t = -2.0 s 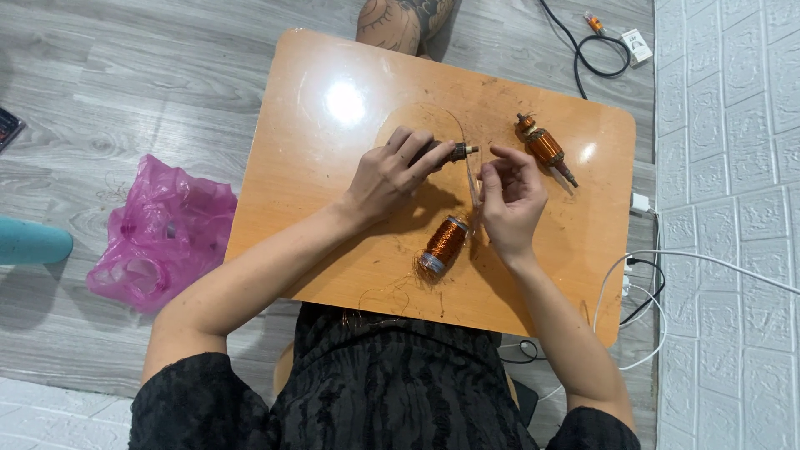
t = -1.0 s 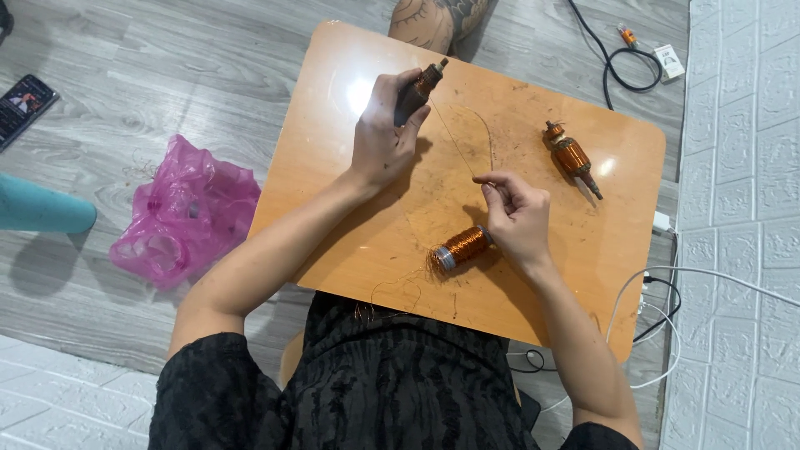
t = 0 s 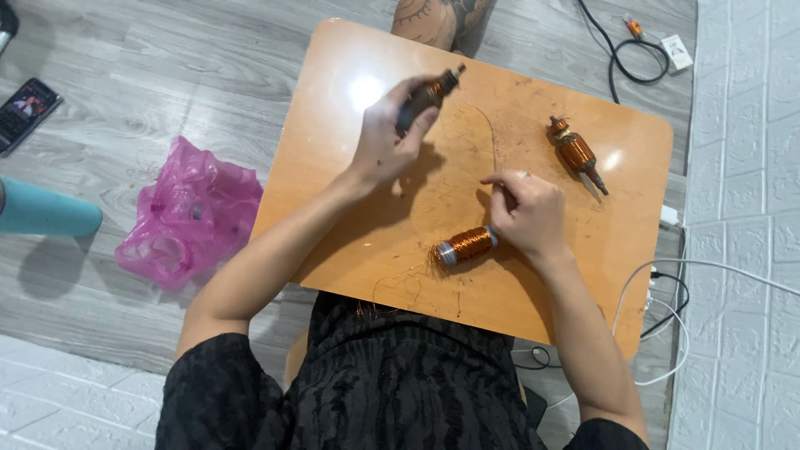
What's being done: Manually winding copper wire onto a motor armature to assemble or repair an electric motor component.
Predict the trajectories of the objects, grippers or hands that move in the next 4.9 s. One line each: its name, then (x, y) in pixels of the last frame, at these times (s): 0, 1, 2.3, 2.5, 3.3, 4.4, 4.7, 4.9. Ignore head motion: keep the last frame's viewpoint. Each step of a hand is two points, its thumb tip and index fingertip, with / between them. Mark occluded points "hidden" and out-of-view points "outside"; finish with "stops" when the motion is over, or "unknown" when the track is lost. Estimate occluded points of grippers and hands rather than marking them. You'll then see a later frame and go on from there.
dark brown motor armature: (422, 101) (453, 162) (454, 187) (460, 200) (435, 134) (427, 154) (426, 168) (425, 144)
thin copper wire strand: (481, 180) (490, 169) (491, 181) (494, 174) (525, 159) (591, 139) (600, 137) (575, 145)
left hand: (438, 108)/(443, 77) (472, 169)/(469, 145) (468, 198)/(470, 178) (473, 209)/(477, 183) (451, 138)/(453, 113) (442, 162)/(440, 147) (434, 177)/(438, 165) (439, 156)/(447, 142)
right hand: (499, 188)/(485, 182) (498, 179)/(489, 172) (493, 176)/(491, 179) (501, 172)/(496, 175) (530, 162)/(531, 163) (593, 142)/(590, 145) (600, 141)/(598, 141) (579, 151)/(576, 147)

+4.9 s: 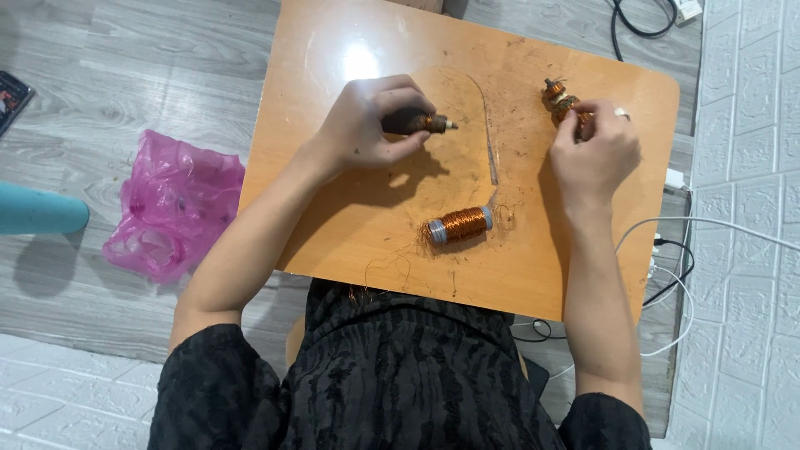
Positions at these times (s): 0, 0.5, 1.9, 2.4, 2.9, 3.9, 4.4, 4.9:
dark brown motor armature: (408, 121) (423, 138) (401, 100) (365, 41) (349, 24) (443, 157) (432, 113) (428, 125)
thin copper wire strand: (570, 109) (466, 151) (555, 111) (486, 152) (482, 153) (503, 125) (484, 140) (475, 152)
left hand: (423, 133)/(431, 117) (445, 146)/(449, 129) (423, 107)/(428, 84) (393, 40)/(376, 14) (378, 27)/outside (459, 157)/(462, 143) (438, 106)/(451, 96) (430, 88)/(446, 104)
right hand: (574, 115)/(571, 111) (452, 155)/(458, 137) (563, 118)/(559, 120) (501, 158)/(490, 156) (494, 161)/(484, 163) (504, 130)/(498, 125) (494, 145)/(488, 141) (482, 153)/(475, 155)

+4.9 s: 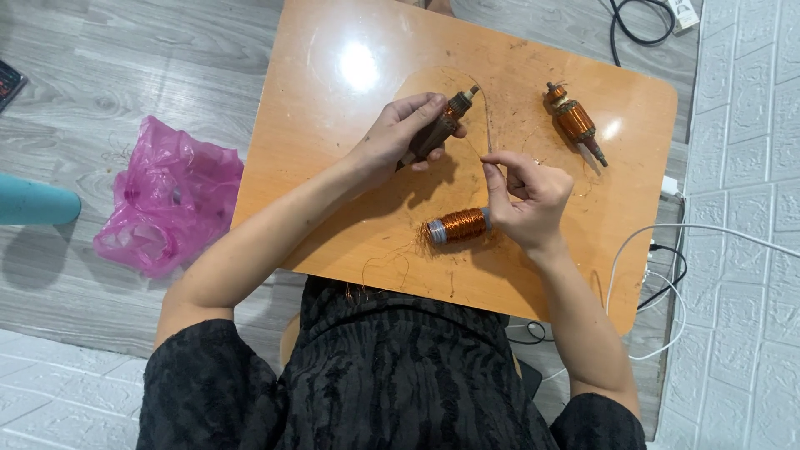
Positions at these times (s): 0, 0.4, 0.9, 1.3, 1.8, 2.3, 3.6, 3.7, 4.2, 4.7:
dark brown motor armature: (436, 130) (437, 133) (436, 139) (433, 151) (423, 107) (418, 140) (405, 81) (403, 82) (408, 110) (429, 148)
thin copper wire strand: (482, 159) (480, 161) (516, 139) (536, 122) (542, 129) (584, 117) (599, 117) (604, 117) (623, 123) (557, 140)
left hand: (441, 93)/(455, 110) (446, 111)/(453, 117) (449, 152)/(456, 136) (442, 163)/(452, 152) (434, 110)/(438, 96) (430, 152)/(441, 137) (416, 88)/(428, 72) (414, 92)/(427, 72) (423, 113)/(422, 91) (443, 163)/(452, 154)
right hand: (489, 160)/(483, 161) (488, 160)/(482, 163) (524, 142)/(513, 137) (546, 123)/(534, 123) (545, 135)/(541, 131) (588, 123)/(584, 120) (603, 120)/(599, 121) (609, 122)/(605, 121) (629, 126)/(624, 120) (522, 145)/(527, 99)

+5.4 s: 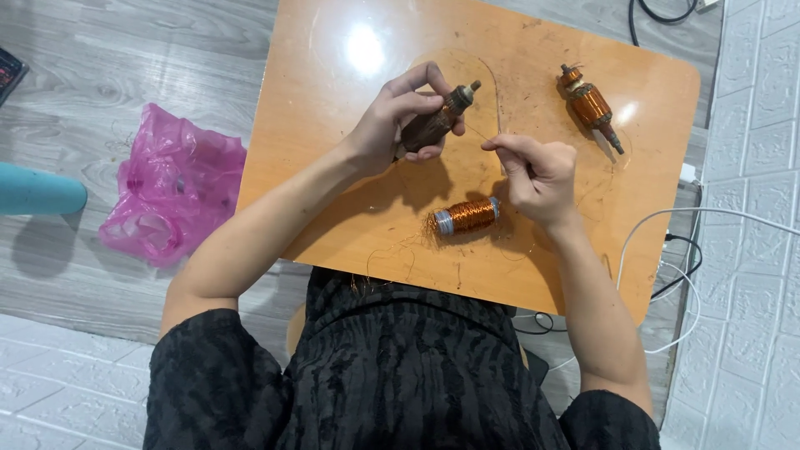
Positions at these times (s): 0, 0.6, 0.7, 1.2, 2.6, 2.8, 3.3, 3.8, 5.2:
dark brown motor armature: (431, 125) (445, 130) (446, 149) (448, 168) (440, 131) (442, 127) (442, 149) (444, 149) (442, 140)
thin copper wire strand: (482, 146) (485, 142) (497, 130) (483, 123) (472, 138) (471, 141) (480, 137) (471, 146) (467, 143)
left hand: (439, 105)/(442, 102) (455, 157)/(464, 121) (456, 174)/(468, 136) (461, 192)/(466, 149) (462, 146)/(463, 112) (464, 141)/(462, 108) (459, 169)/(467, 139) (450, 159)/(460, 126) (445, 151)/(448, 121)
right hand: (502, 151)/(486, 148) (500, 142)/(488, 143) (499, 134)/(487, 138) (487, 127)/(484, 123) (475, 135)/(471, 133) (474, 141)/(471, 139) (476, 143)/(470, 138) (475, 144)/(471, 147) (468, 146)/(467, 147)

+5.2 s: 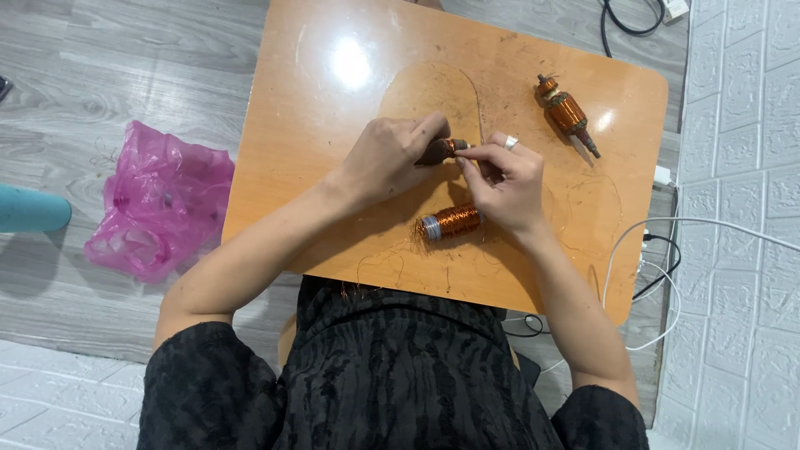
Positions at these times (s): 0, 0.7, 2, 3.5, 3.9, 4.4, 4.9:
dark brown motor armature: (432, 151) (426, 173) (428, 158) (424, 128) (431, 163) (439, 141) (438, 136)
thin copper wire strand: (456, 154) (459, 154) (452, 159) (446, 152) (465, 140) (463, 148) (462, 150)
left hand: (436, 162)/(439, 133) (423, 182)/(439, 156) (425, 164)/(428, 150) (439, 146)/(435, 118) (439, 176)/(444, 151) (450, 155)/(452, 123) (451, 148)/(443, 119)
right hand: (458, 157)/(457, 157) (461, 154)/(459, 156) (455, 161)/(453, 164) (453, 154)/(451, 155) (469, 141)/(469, 141) (464, 150)/(461, 151) (463, 148)/(462, 153)

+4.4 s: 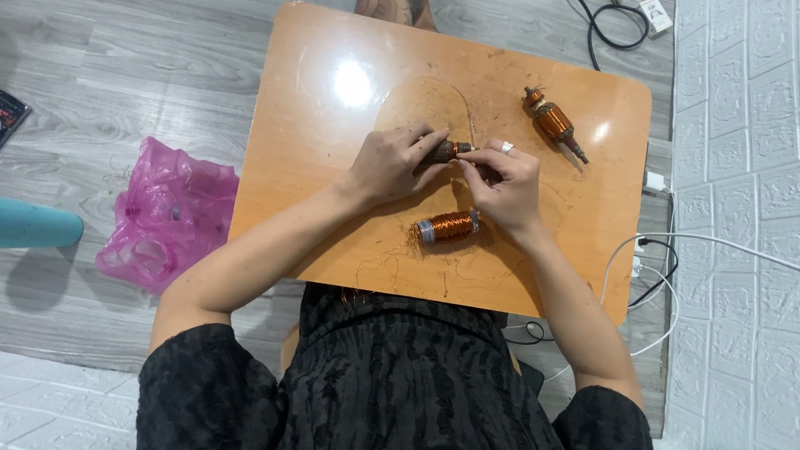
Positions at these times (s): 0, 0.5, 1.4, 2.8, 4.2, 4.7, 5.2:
dark brown motor armature: (435, 151) (434, 146) (445, 171) (440, 168) (445, 172) (438, 148) (443, 165)
thin copper wire strand: (458, 156) (457, 158) (471, 142) (464, 155) (471, 144) (458, 160) (466, 151)
left hand: (447, 164)/(447, 133) (447, 157)/(438, 129) (455, 186)/(459, 152) (450, 183)/(455, 150) (453, 190)/(453, 154) (450, 163)/(447, 132) (451, 177)/(453, 146)
right hand: (459, 158)/(456, 159) (458, 157)/(457, 161) (473, 145)/(472, 143) (465, 159)/(462, 155) (472, 150)/(470, 146) (464, 163)/(460, 167) (473, 155)/(465, 152)

